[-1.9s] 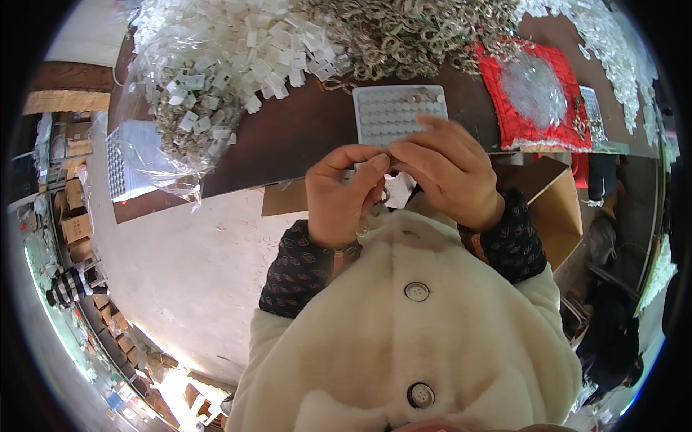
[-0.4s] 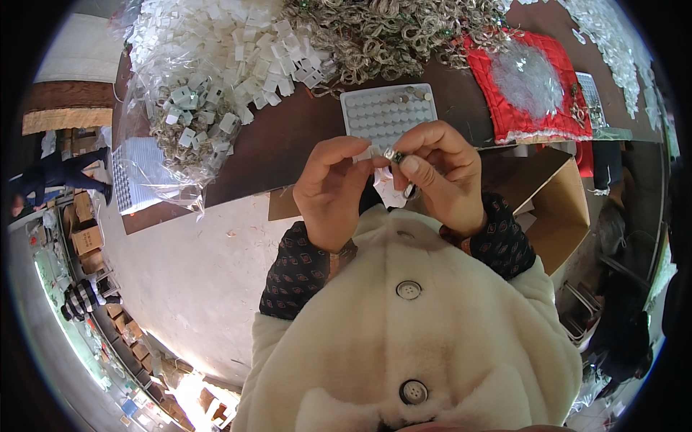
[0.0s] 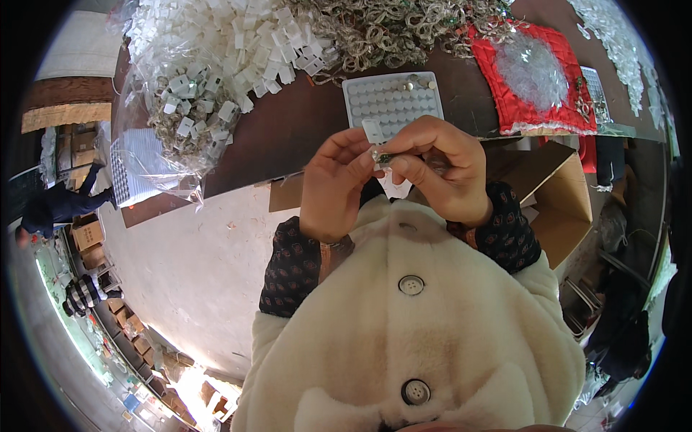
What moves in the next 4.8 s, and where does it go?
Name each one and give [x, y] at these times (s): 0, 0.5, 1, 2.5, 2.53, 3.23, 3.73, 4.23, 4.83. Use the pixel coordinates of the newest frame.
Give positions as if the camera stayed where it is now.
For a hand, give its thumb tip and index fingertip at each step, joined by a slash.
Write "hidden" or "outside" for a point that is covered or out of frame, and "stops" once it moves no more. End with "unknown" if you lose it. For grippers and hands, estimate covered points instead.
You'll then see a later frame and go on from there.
white hinged plastic battery case: [374, 137] [374, 145] [351, 149] [328, 134] [327, 135] [340, 129] [356, 123] stops
coiled wire LED light string: [416, 163] [412, 159] [413, 162] hidden hidden [375, 163] [377, 168] [380, 180] [384, 169]
left hand: [362, 154]/[364, 135] [362, 154]/[376, 139] [364, 167]/[350, 145] [327, 159]/[314, 145] [326, 158]/[313, 143] [334, 149]/[330, 135] [352, 148]/[348, 132] [357, 149]/[357, 134] [351, 142]/[351, 128]
right hand: [396, 162]/[391, 147] [390, 158]/[384, 146] [386, 156]/[383, 148] [383, 157]/[377, 141] [382, 171]/[369, 152] [409, 92]/[408, 83] [386, 135]/[375, 128] [384, 150]/[369, 135] [422, 83]/[420, 74]

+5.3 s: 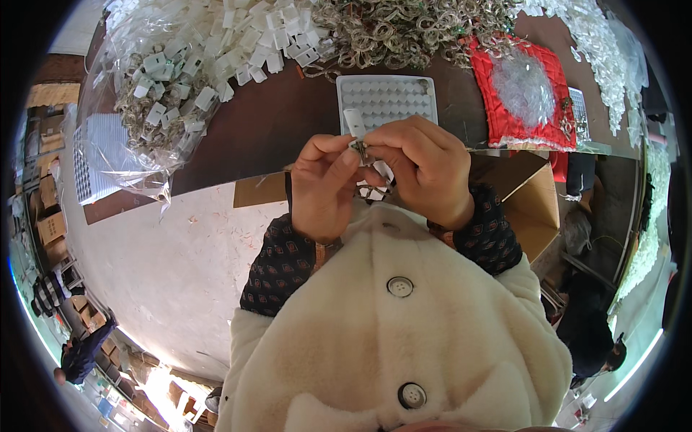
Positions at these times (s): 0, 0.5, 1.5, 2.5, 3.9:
white hinged plastic battery case: [356, 131] [367, 147] [369, 157] hidden [386, 169]
coiled wire LED light string: [370, 191] [378, 201] [381, 204] hidden [391, 204]
left hand: [344, 156]/[347, 141] [346, 159]/[353, 148] [340, 162]/[356, 149] [334, 151]/[367, 138] [366, 165]/[367, 156]
right hand: [380, 143]/[375, 139] [380, 144]/[376, 125] [381, 164]/[374, 146] [389, 178]/[388, 153] [399, 164]/[401, 155]

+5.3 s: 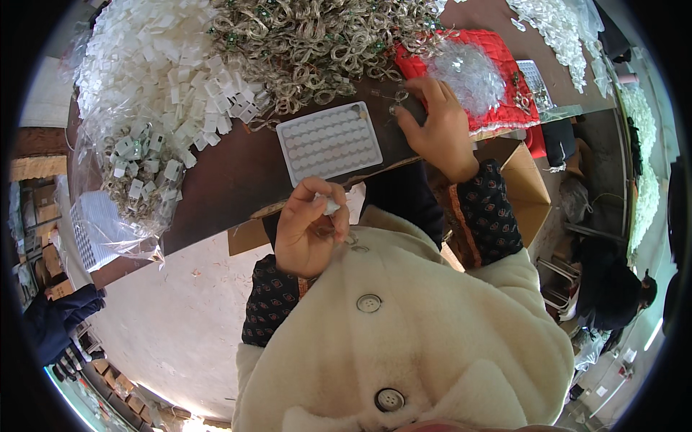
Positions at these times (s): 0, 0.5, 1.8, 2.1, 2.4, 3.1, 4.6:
white hinged plastic battery case: [329, 205] [314, 201] hidden hidden hidden hidden hidden
white hinged plastic battery case: hidden hidden hidden [204, 122] [306, 160] [302, 174] [280, 198]
coiled wire LED light string: [396, 102] [386, 98] [335, 174] [338, 170] [340, 181] [353, 185] [340, 217]
left hand: [317, 201]/[324, 191] [330, 200]/[328, 188] [246, 102]/[252, 91] [217, 112]/[206, 104] [283, 181]/[274, 166] [297, 196]/[300, 171] [300, 212]/[276, 207]
right hand: [403, 109]/[407, 92] [392, 106]/[388, 93] [349, 178]/[343, 167] [345, 179]/[341, 165] [335, 163]/[325, 149] [334, 191]/[331, 177] [321, 217]/[308, 202]

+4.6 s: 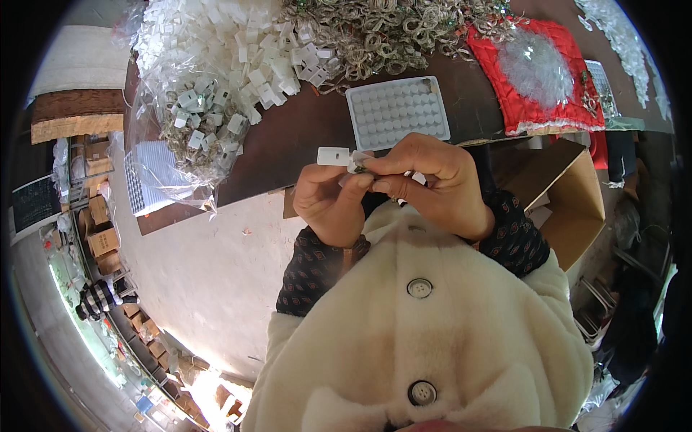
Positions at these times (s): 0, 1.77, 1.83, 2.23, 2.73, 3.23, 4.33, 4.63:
white hinged plastic battery case: [344, 159] [331, 172] [333, 173] [325, 162] [334, 159] [319, 166] [322, 165] [324, 160]
coiled wire LED light string: [402, 186] [389, 173] [390, 173] [379, 167] [375, 174] [377, 173] [367, 174] [367, 182]
left hand: [362, 175]/[338, 167] [353, 185]/[322, 181] [353, 187]/[322, 183] [324, 180]/[318, 173] [325, 172]/[323, 165] [329, 180]/[306, 176] [313, 180]/[315, 173] [318, 176]/[312, 168]
right hand: [383, 183]/[371, 165] [367, 182]/[368, 168] [369, 182]/[371, 168] [352, 188]/[364, 164] [352, 183]/[358, 173] [355, 183]/[359, 162] [344, 186]/[359, 160] [348, 182]/[343, 171]

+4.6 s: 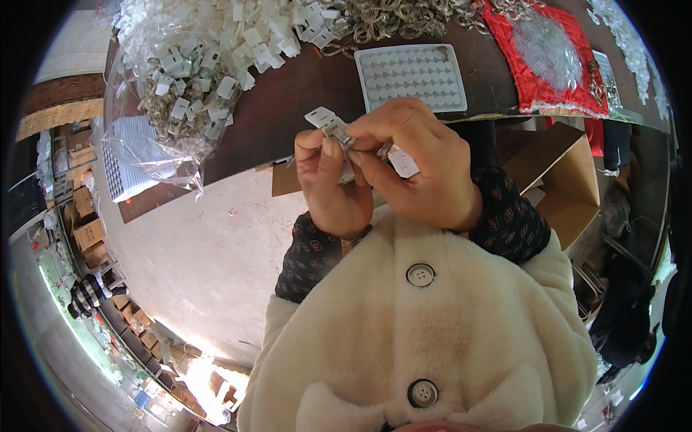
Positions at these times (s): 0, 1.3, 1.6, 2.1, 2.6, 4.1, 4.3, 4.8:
white hinged plastic battery case: [331, 126] [362, 110] [362, 107] [364, 109] [340, 115] [394, 120] [383, 118] [368, 113]
coiled wire LED light string: [384, 151] [392, 142] [389, 152] [388, 164] [374, 156] [423, 154] [408, 162] [408, 171]
left hand: [325, 144]/[317, 135] [355, 127]/[350, 115] [363, 134]/[354, 118] [363, 135]/[357, 120] [327, 130]/[332, 116] [385, 141]/[378, 126] [379, 143]/[373, 131] [358, 137]/[361, 125]
right hand: [362, 151]/[360, 136] [429, 68]/[429, 58] [398, 128]/[380, 117] [402, 138]/[382, 121] [428, 113]/[430, 104] [440, 122]/[442, 109] [413, 130]/[413, 120] [405, 142]/[396, 115]

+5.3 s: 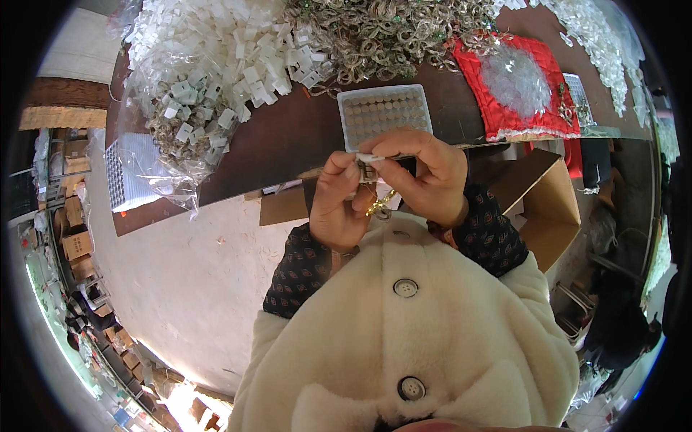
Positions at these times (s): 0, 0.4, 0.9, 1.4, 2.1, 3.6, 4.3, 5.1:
white hinged plastic battery case: [367, 163] [363, 163] [384, 159] [388, 161] [390, 165] [386, 170] [364, 170] [378, 165]
coiled wire LED light string: [379, 205] [384, 202] [398, 194] [403, 196] [399, 201] [394, 197] [378, 196] [386, 200]
coiled wire LED light string: hidden hidden hidden hidden hidden hidden [449, 69] [432, 188]
left hand: [345, 168]/[350, 164] [347, 163]/[359, 155] [362, 161]/[379, 145] [371, 160]/[389, 152] [371, 163]/[383, 150] [372, 169]/[371, 158] [356, 157]/[378, 154] [387, 157]/[398, 137]
right hand: [376, 164]/[375, 150] [373, 175]/[367, 163] [414, 175]/[408, 154] [504, 112]/[510, 106] [509, 116]/[509, 110] [400, 161]/[399, 157] [451, 71]/[456, 66] [442, 187]/[447, 175]

